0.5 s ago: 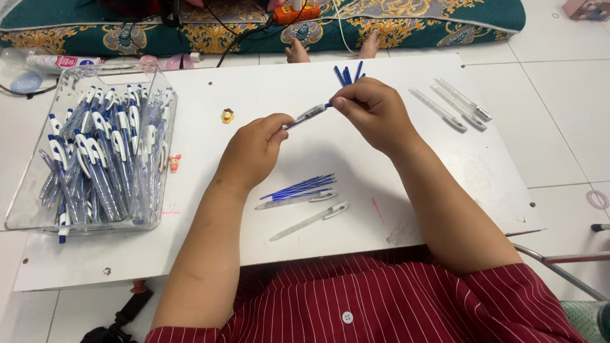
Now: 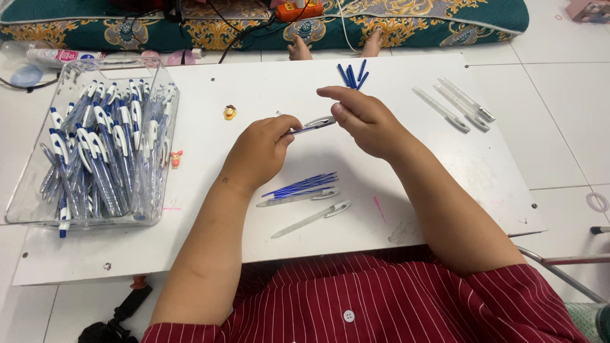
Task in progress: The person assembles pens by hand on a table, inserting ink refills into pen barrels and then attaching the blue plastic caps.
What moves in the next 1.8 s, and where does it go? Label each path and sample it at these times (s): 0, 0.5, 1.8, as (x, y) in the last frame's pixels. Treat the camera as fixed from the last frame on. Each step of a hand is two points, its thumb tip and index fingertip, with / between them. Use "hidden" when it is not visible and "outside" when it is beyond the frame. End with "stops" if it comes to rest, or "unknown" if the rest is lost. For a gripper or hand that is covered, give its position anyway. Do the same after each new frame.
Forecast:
right hand: (337, 102)/(321, 88) (344, 105)/(345, 103) (342, 99)/(338, 120)

